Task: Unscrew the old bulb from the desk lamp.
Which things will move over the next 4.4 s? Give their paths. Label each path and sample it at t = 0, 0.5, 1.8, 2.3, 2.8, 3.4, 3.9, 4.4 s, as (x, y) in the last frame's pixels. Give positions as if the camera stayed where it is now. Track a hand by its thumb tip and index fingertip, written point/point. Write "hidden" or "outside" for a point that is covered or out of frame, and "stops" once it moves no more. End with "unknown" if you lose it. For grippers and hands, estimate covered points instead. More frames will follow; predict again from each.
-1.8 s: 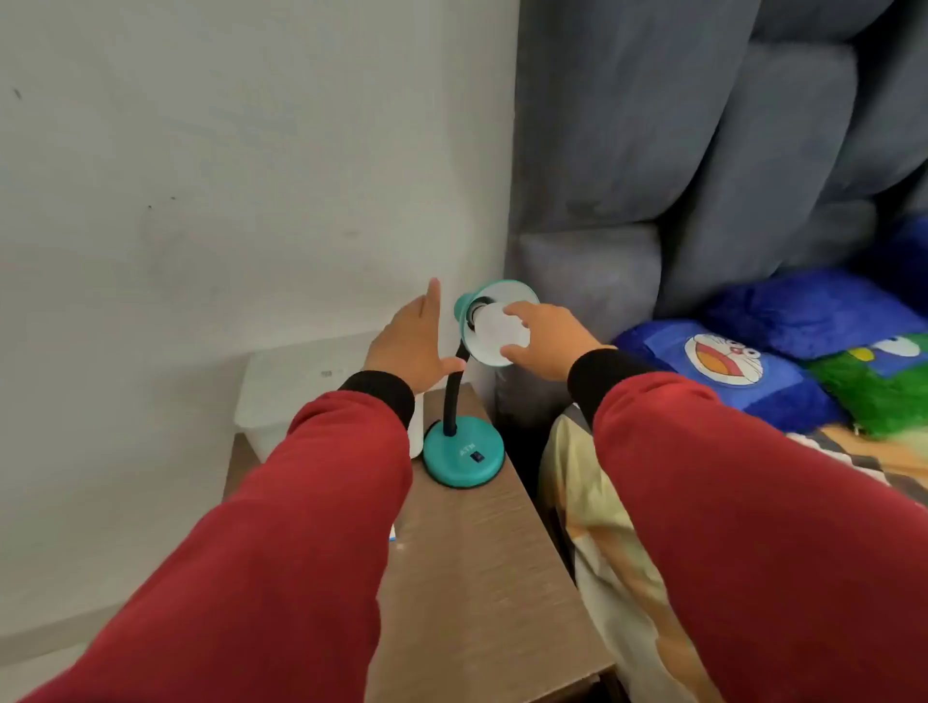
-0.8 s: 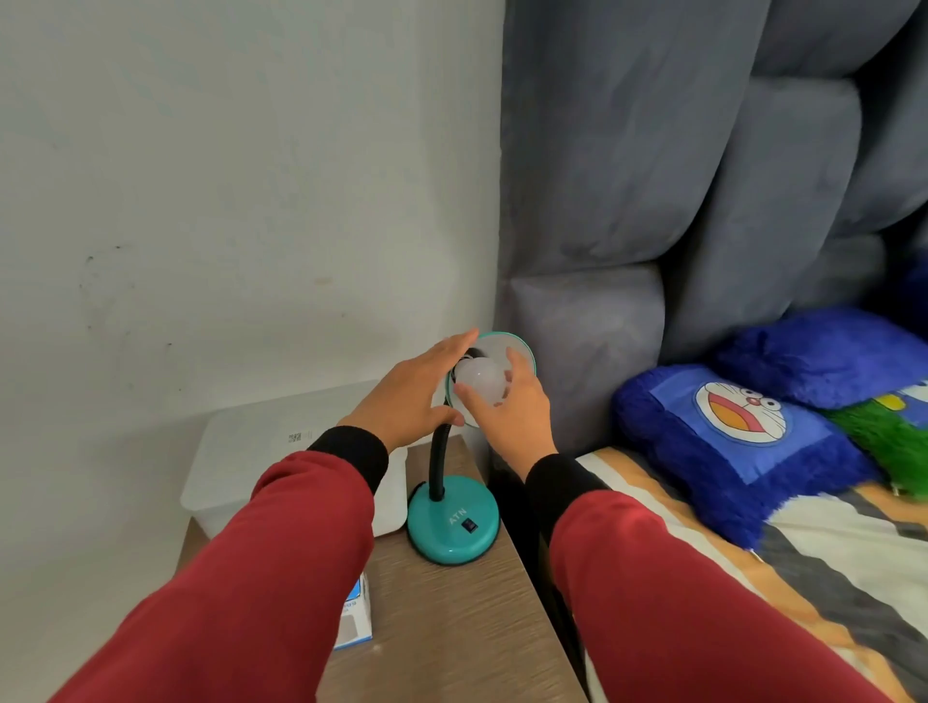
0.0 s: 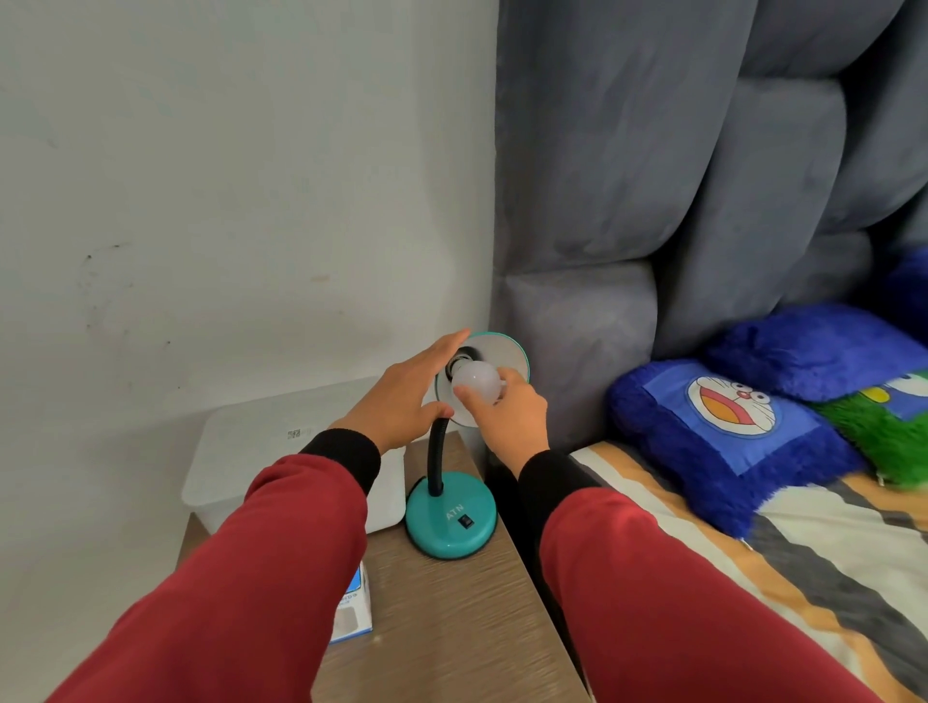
white light bulb: (477, 381) (477, 379) (476, 381) (477, 381) (478, 380) (478, 384) (487, 380) (453, 476)
left hand: (458, 409)/(466, 324) (459, 409)/(467, 325) (458, 410)/(468, 326) (456, 409)/(468, 325) (458, 410)/(468, 326) (456, 409)/(468, 325) (448, 411)/(451, 324) (377, 507)/(353, 431)
right hand: (459, 385)/(492, 365) (460, 393)/(498, 349) (457, 392)/(491, 346) (458, 386)/(492, 362) (468, 402)/(487, 348) (456, 391)/(488, 375) (470, 397)/(497, 353) (428, 466)/(463, 423)

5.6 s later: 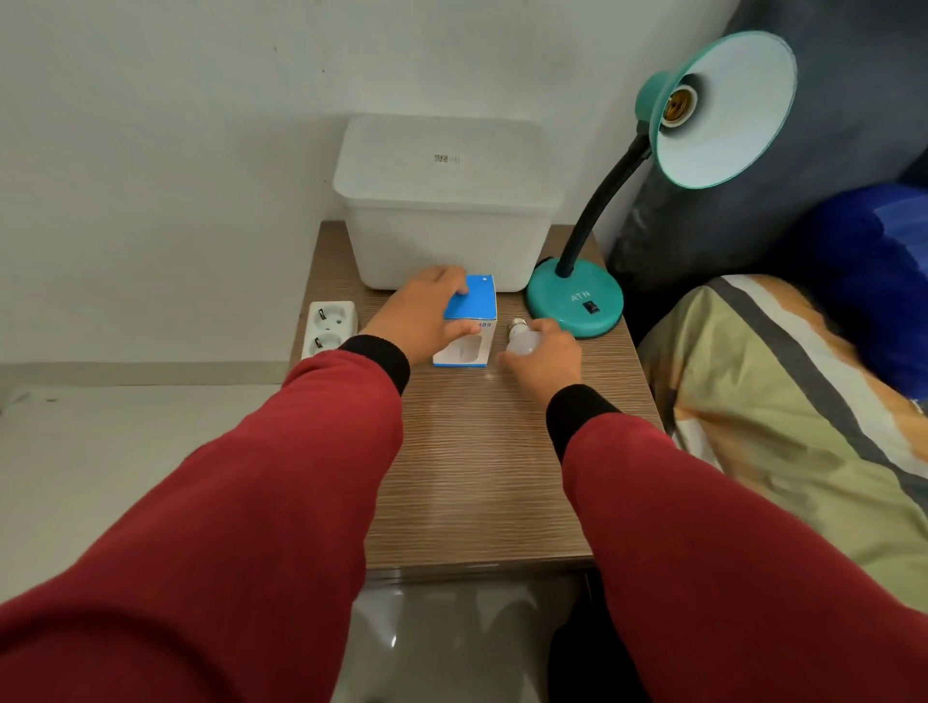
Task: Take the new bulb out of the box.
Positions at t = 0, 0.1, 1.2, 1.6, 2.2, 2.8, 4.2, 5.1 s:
white light bulb: (522, 339) (522, 341) (527, 362) stops
white light bulb: hidden hidden hidden hidden hidden (460, 307) (458, 301) (516, 270)
left hand: (476, 326)/(461, 293) (477, 325)/(461, 293) (463, 327)/(456, 268) (465, 327)/(458, 259) (464, 328)/(454, 260) (460, 330)/(452, 252) (459, 335)/(440, 247) (460, 337)/(453, 252)
right hand: (500, 353)/(529, 327) (502, 358)/(532, 330) (470, 315)/(489, 276) (470, 315)/(488, 278) (466, 316)/(494, 284) (470, 281)/(494, 261) (446, 318)/(467, 282) (494, 248)/(527, 230)

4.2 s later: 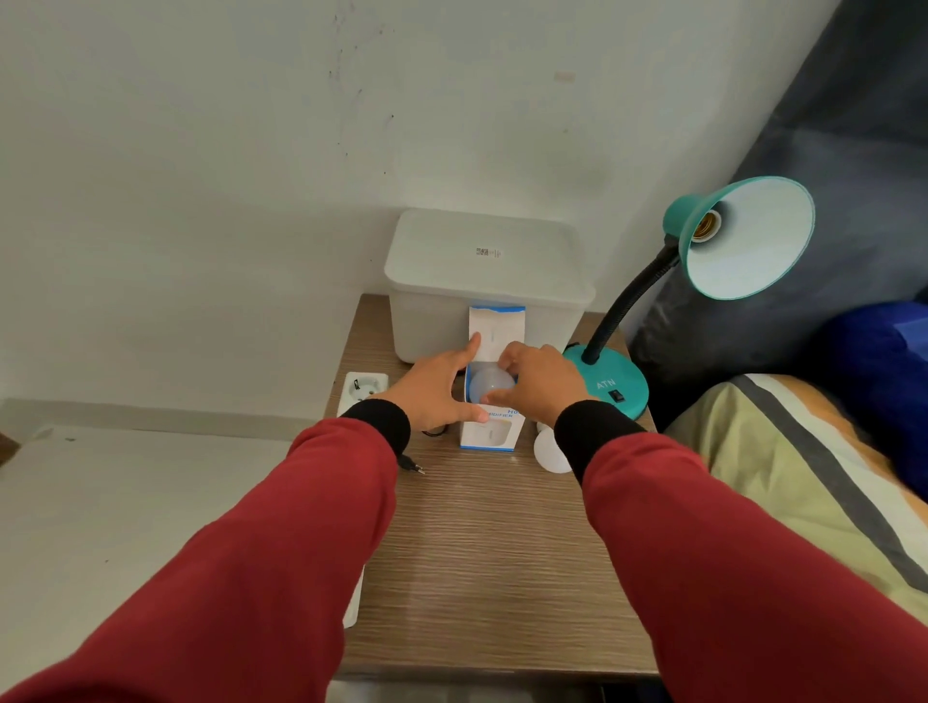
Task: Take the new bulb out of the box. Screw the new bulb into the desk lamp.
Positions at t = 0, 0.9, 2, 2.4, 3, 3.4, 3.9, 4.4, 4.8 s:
white light bulb: (490, 384) (551, 362) (578, 356) (574, 355) (576, 363) (693, 279) (803, 243) (752, 242) (751, 236)
left hand: (490, 418)/(476, 331) (491, 420)/(489, 337) (492, 400)/(499, 373) (501, 407)/(513, 393) (509, 412)/(514, 376) (548, 326)/(545, 284) (694, 272)/(741, 146) (690, 265)/(781, 160) (686, 262)/(779, 159)
right hand: (478, 400)/(499, 365) (531, 340)/(562, 324) (559, 332)/(585, 328) (549, 337)/(574, 338) (553, 347)/(579, 345) (658, 262)/(692, 256) (765, 230)/(802, 219) (725, 251)/(765, 209) (721, 230)/(753, 199)

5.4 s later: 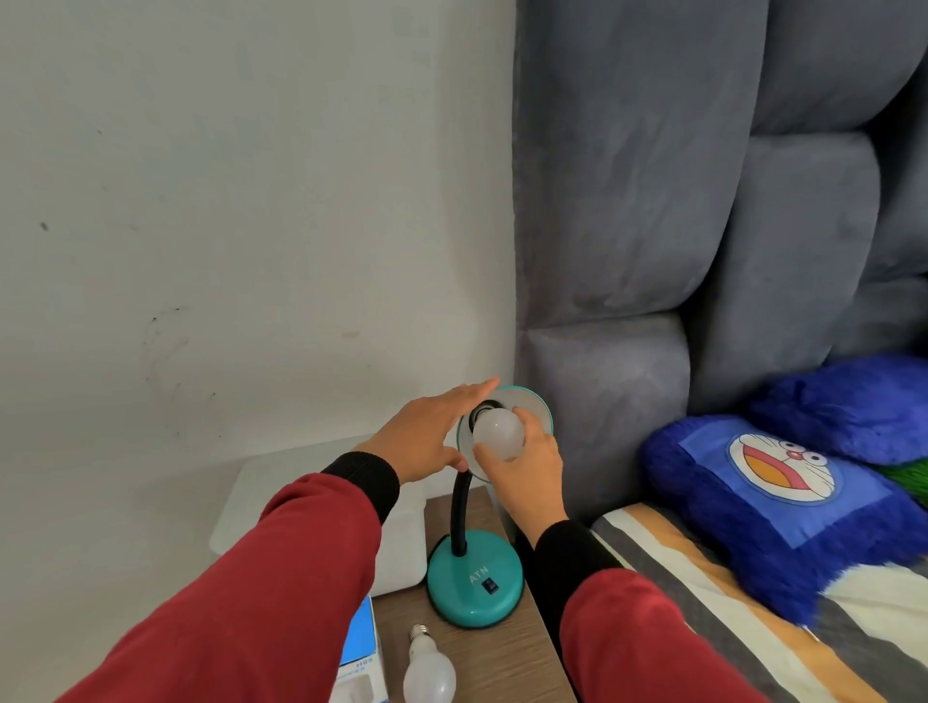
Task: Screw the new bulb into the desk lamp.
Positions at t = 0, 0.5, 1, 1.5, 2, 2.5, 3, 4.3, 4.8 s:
left hand: (467, 462)/(496, 373) (466, 464)/(495, 374) (467, 463)/(494, 374) (465, 462)/(493, 373) (466, 462)/(494, 373) (465, 462)/(494, 373) (466, 464)/(493, 374) (370, 530)/(343, 491) (122, 637)/(90, 602)
right hand: (481, 439)/(515, 399) (476, 430)/(523, 421) (475, 441)/(513, 399) (485, 419)/(524, 411) (476, 429)/(512, 414) (480, 429)/(523, 410) (476, 432)/(511, 412) (487, 533)/(509, 498) (325, 576)/(371, 532)

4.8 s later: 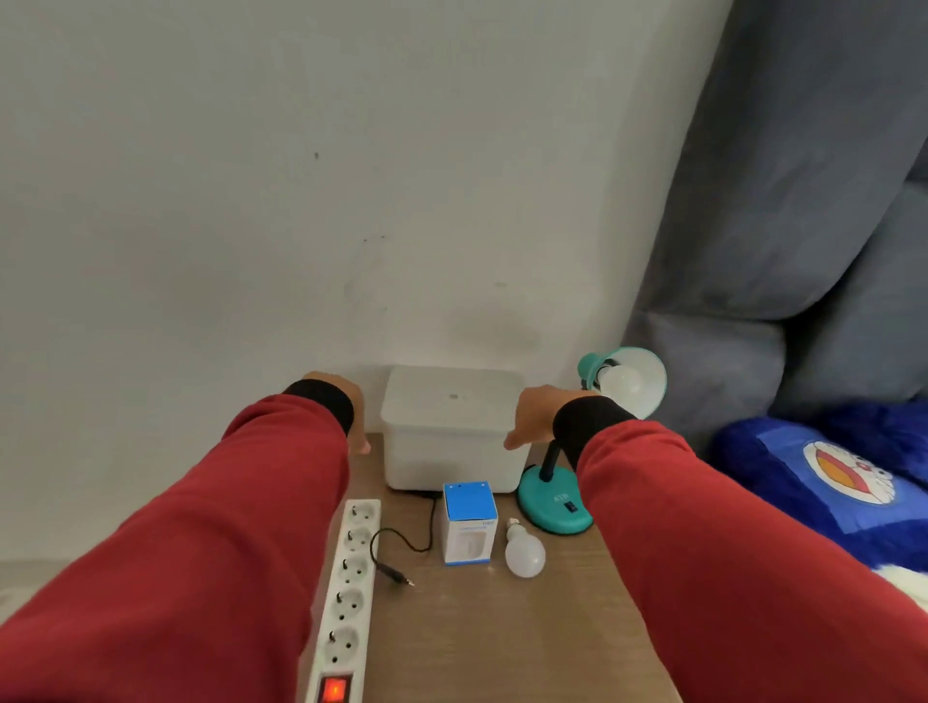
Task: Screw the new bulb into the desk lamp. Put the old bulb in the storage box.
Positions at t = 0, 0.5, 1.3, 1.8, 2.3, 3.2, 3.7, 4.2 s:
white storage box lid: (455, 399) (456, 396) (458, 398) (449, 384) (471, 497) (493, 628) stops
left hand: (371, 446)/(340, 422) (414, 406)/(384, 395) (424, 416)/(395, 391) (412, 404)/(378, 373) (423, 570)/(374, 511) outside/(410, 657) outside/(403, 663) (448, 701)/(407, 659)
right hand: (500, 444)/(525, 428) (503, 411)/(517, 399) (492, 404)/(514, 387) (489, 396)/(514, 374) (533, 557)/(565, 507) outside/(591, 650) outside/(583, 643) (551, 681)/(575, 632)

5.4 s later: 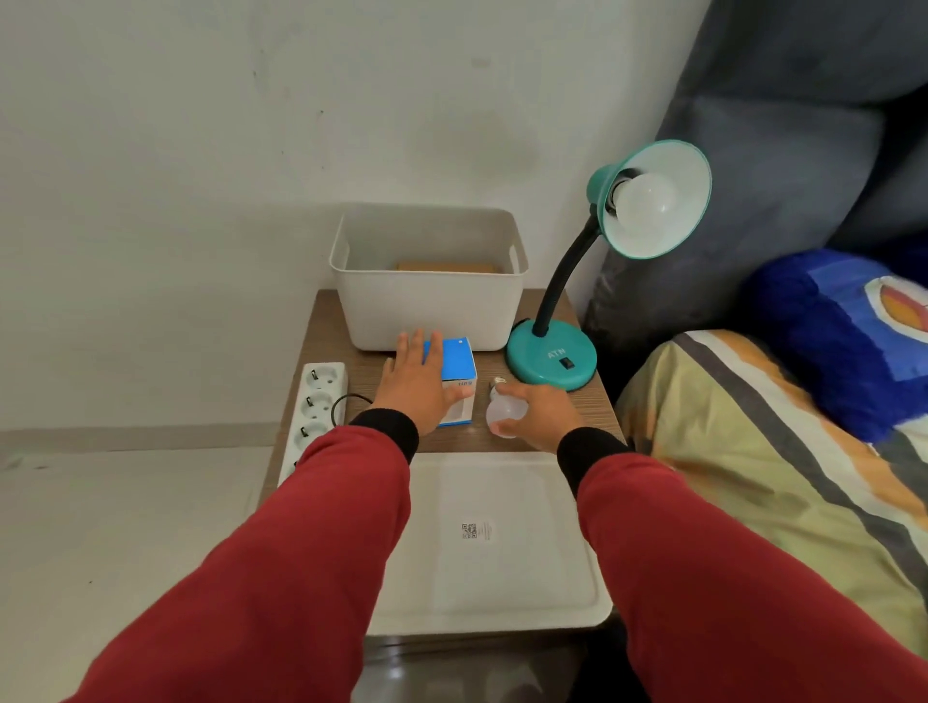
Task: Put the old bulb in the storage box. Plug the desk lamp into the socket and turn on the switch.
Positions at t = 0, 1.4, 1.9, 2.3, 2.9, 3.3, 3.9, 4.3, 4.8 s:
white light bulb: (505, 410) (466, 253) (465, 266) (468, 259) (484, 259) (484, 259) (484, 259) (484, 259) hidden
white storage box lid: (478, 535) (478, 535) (478, 535) (478, 535) (478, 535) (478, 535) (479, 495) (489, 448) (439, 250)
left hand: (469, 383)/(435, 328) (418, 248)/(398, 244) (411, 265)/(389, 267) (408, 248)/(388, 248) (371, 259)/(343, 244) (389, 487)/(358, 466) (434, 618)/(384, 537) (425, 580)/(376, 511) (370, 305)/(314, 253)
right hand: (493, 427)/(500, 384) (453, 256)/(457, 235) (457, 269)/(460, 247) (464, 250)/(471, 246) (461, 292)/(487, 268) (517, 493)/(541, 445) (542, 594)/(572, 514) (559, 537)/(601, 481) (495, 274)/(542, 255)

